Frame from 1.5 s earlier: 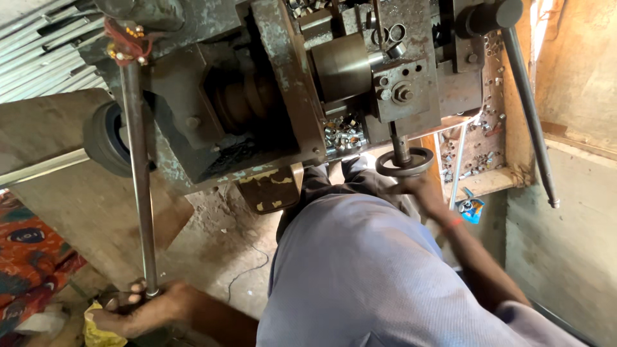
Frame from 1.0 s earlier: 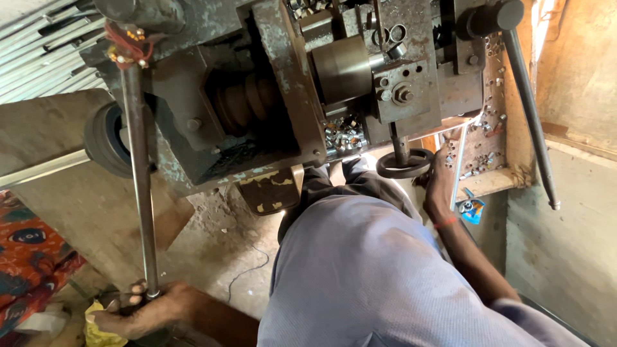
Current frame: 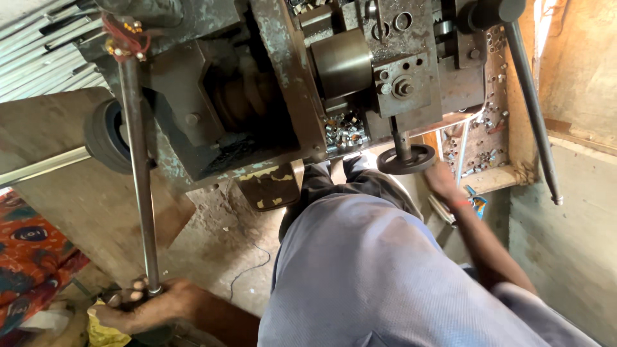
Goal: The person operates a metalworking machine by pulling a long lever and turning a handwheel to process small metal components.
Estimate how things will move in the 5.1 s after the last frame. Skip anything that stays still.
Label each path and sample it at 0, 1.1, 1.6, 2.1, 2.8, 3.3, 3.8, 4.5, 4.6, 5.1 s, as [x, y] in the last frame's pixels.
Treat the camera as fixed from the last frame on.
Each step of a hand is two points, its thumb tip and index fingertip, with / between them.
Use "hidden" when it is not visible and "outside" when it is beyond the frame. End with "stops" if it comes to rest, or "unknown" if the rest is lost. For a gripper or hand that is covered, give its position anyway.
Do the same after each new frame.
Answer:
left hand: [96, 313]/[117, 304] [95, 314]/[116, 304] [92, 317]/[120, 305] [98, 316]/[114, 301] [116, 305]/[101, 306] [96, 315]/[112, 305] [97, 314]/[120, 304] [96, 313]/[117, 305] [99, 313]/[115, 305] [100, 319]/[103, 305]
right hand: [419, 162]/[414, 162] [400, 167]/[396, 175] [453, 142]/[436, 167] [391, 164]/[389, 160] [390, 180]/[383, 174] [401, 166]/[390, 178] [454, 145]/[430, 169] [422, 160]/[413, 155] [417, 173]/[408, 178] [390, 178]/[387, 177]

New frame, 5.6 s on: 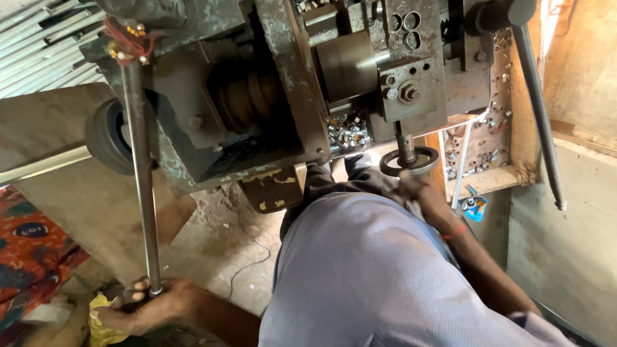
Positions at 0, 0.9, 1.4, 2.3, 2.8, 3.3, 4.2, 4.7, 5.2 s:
right hand: [400, 171]/[394, 178] [435, 155]/[425, 180] [413, 197]/[397, 196] [394, 177]/[391, 175] [456, 146]/[430, 165] [406, 167]/[404, 172] [389, 176]/[389, 174] [396, 170]/[388, 174] [453, 143]/[433, 165]

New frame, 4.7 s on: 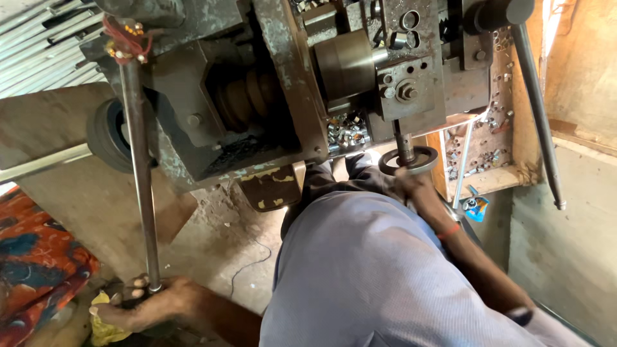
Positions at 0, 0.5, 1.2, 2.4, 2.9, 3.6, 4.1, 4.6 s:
right hand: [398, 171]/[390, 175] [454, 145]/[434, 166] [425, 165]/[418, 162] [444, 155]/[419, 164] [460, 144]/[437, 169] [412, 179]/[402, 182] [393, 181]/[391, 178] [411, 167]/[398, 172]

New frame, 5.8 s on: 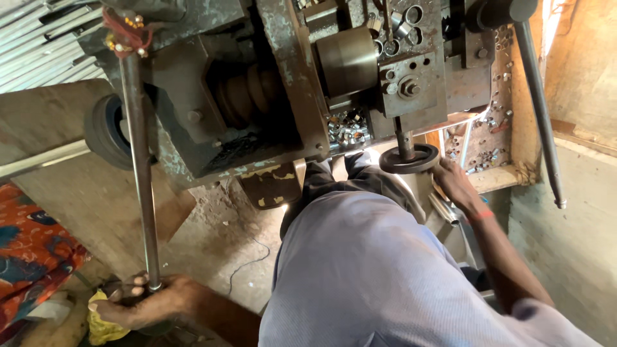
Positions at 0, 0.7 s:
right hand: [427, 163]/[422, 169] [417, 180]/[406, 170]

